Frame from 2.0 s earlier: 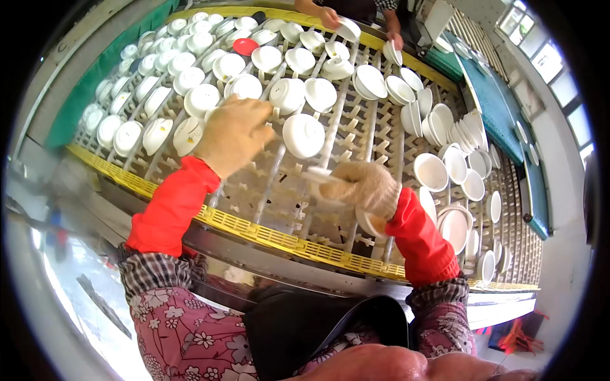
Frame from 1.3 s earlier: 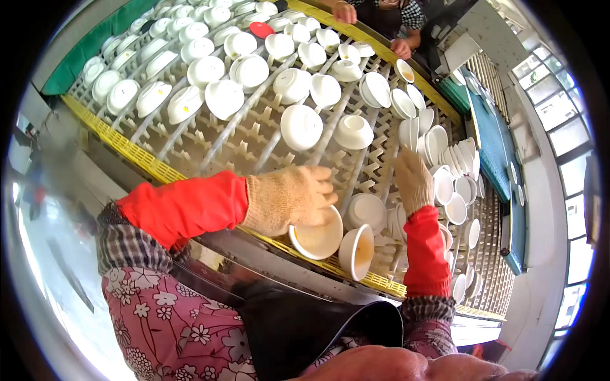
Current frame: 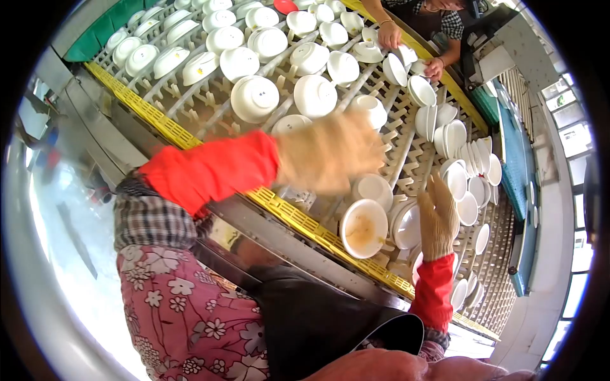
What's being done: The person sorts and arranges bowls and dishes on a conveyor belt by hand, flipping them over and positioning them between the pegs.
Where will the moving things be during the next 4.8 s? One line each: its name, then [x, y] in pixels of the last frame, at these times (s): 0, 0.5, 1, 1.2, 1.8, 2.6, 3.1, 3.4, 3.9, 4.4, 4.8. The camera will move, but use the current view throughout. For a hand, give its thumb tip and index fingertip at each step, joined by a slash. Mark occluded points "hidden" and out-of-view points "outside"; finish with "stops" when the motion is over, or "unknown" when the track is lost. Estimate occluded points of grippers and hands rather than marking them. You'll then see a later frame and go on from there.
white bowl with orange stain: [363, 229] [276, 147] [275, 108] stops
white bowl: hidden [396, 206] [379, 167] [327, 131] [314, 124] [314, 124] [314, 124] [314, 124] [314, 124] hidden hidden
white bowl: hidden hidden [383, 203] [383, 203] [367, 190] [288, 135] stops
small white bowl: hidden hidden hidden hidden [405, 198] [400, 170] [352, 110] stops
white bowl: hidden hidden hidden hidden [373, 211] [373, 211] [375, 203] [376, 199] [349, 140] [324, 113] [292, 101]
small white bowl: hidden hidden hidden hidden hidden hidden [410, 152] [393, 160] [367, 128] stops
white bowl: hidden hidden hidden hidden hidden hidden [426, 172] [426, 172] [418, 165] [375, 148] [262, 118]
white bowl: hidden hidden hidden hidden hidden hidden [392, 137] [392, 137] [392, 137] [392, 137] [387, 123]
left hand: [357, 171]/[369, 163] [293, 131]/[300, 132] [252, 70]/[238, 64] [277, 100]/[269, 89] [349, 200]/[347, 197] [342, 177]/[341, 160] [362, 220]/[369, 211] [356, 209]/[368, 206] [351, 125]/[361, 119] [323, 96]/[319, 89] [377, 136]/[375, 122]
right hand: [417, 198]/[429, 177] [382, 226]/[389, 217] [397, 160]/[403, 139] [367, 154]/[364, 134] [411, 192]/[423, 178] [402, 177]/[409, 163] [396, 159]/[408, 156] [402, 162]/[411, 148] [409, 167]/[419, 161] [392, 153]/[389, 144] [429, 191]/[447, 182]

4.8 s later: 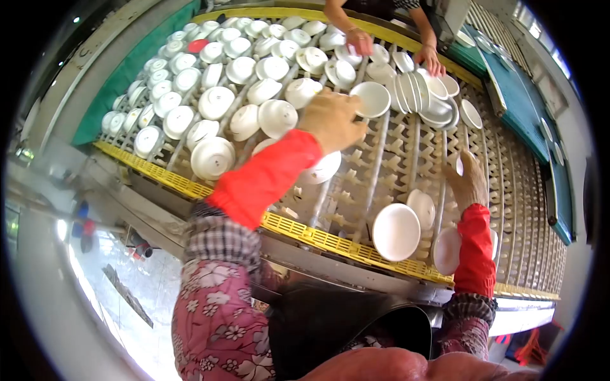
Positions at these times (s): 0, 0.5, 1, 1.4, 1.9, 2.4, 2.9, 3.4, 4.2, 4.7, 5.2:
white bowl: [370, 99] [359, 129] [307, 116] [275, 111] [275, 111] [275, 111] [275, 111] [275, 111] hidden hidden hidden
wide white bowl: [396, 231] [396, 231] [396, 231] [387, 215] [404, 209] [437, 228] [437, 228] [437, 228] hidden hidden hidden
white bowl: [448, 251] [448, 251] [448, 251] [448, 251] [448, 251] [448, 251] [450, 236] [348, 157] [341, 150] stops
small white bowl: hidden hidden hidden hidden hidden [488, 238] [483, 226] [511, 200] [437, 165] hidden hidden
white bowl: hidden hidden hidden hidden hidden hidden hidden [482, 139] [443, 102] [478, 186] [437, 130]
left hand: [363, 122]/[354, 106] [359, 108]/[361, 103] [304, 90]/[290, 81] [237, 80]/[221, 79] [236, 88]/[225, 88] [362, 177]/[364, 152] [427, 246]/[434, 239] [398, 168]/[386, 161] [429, 116]/[415, 106] [463, 174]/[470, 154] [409, 100]/[402, 94]
right hand: [448, 166]/[463, 147] [462, 173]/[464, 168] [412, 156]/[407, 140] [378, 270]/[382, 223] [396, 229]/[398, 209] [458, 186]/[462, 174] [474, 224]/[488, 208] [508, 194]/[519, 172] [460, 198]/[456, 188] [452, 195]/[447, 188] [456, 193]/[449, 188]

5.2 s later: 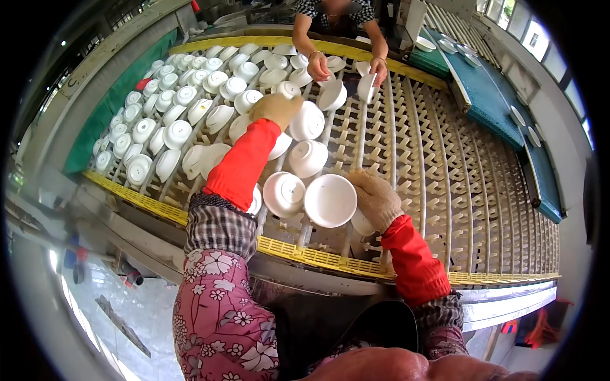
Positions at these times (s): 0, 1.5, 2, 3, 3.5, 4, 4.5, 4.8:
left hand: [289, 102]/[284, 99] [334, 127]/[323, 110] [322, 177]/[302, 143] [415, 235]/[407, 227] [416, 233]/[404, 225] [418, 235]/[404, 226] [419, 234]/[399, 224] [425, 233]/[402, 222]
right hand: [352, 186]/[348, 184] [355, 213]/[355, 203] [457, 222]/[452, 216] [433, 238]/[425, 230] [436, 254]/[428, 245] [439, 256]/[431, 249] [443, 259]/[436, 251] [447, 262]/[440, 252]

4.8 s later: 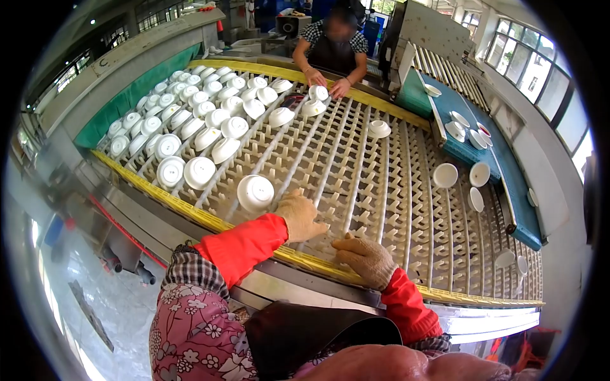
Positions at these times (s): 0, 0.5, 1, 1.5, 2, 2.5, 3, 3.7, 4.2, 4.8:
white bowl: hidden hidden [448, 191] [448, 191] [448, 191] [440, 189] [388, 218] [342, 208] [289, 196] [284, 198]
white bowl: hidden hidden hidden hidden hidden hidden [463, 206] [426, 226] [402, 246] [399, 255]
small white bowl: hidden hidden hidden hidden hidden hidden hidden hidden [421, 234] [319, 187]
left hand: [327, 228]/[306, 217] [328, 223]/[306, 219] [332, 220]/[311, 216] [342, 229]/[323, 221] [342, 228]/[323, 220] [356, 234]/[354, 225] [363, 240]/[369, 212] [344, 227]/[339, 222] [286, 178]/[275, 185] [317, 202]/[312, 187]
right hand: [342, 258]/[337, 247] [348, 260]/[342, 251] [351, 266]/[346, 256] [357, 266]/[354, 257] [375, 244]/[374, 234] [428, 198]/[435, 193] [410, 205]/[408, 198] [439, 206]/[442, 207] [417, 227]/[418, 227] [385, 240]/[385, 226]

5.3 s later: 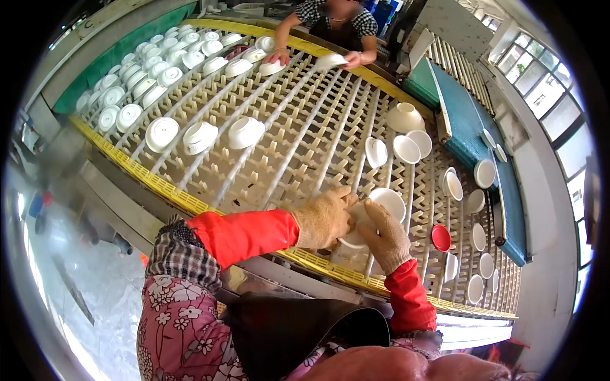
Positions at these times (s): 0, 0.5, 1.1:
white bowl: [355, 227] [251, 169] [261, 168]
white bowl: [386, 205] [389, 210] [286, 140]
left hand: [340, 233]/[342, 221] [256, 148]/[258, 142] [261, 164]/[248, 153]
right hand: [365, 225]/[369, 206] [384, 220]/[387, 216] [384, 185]/[393, 171]

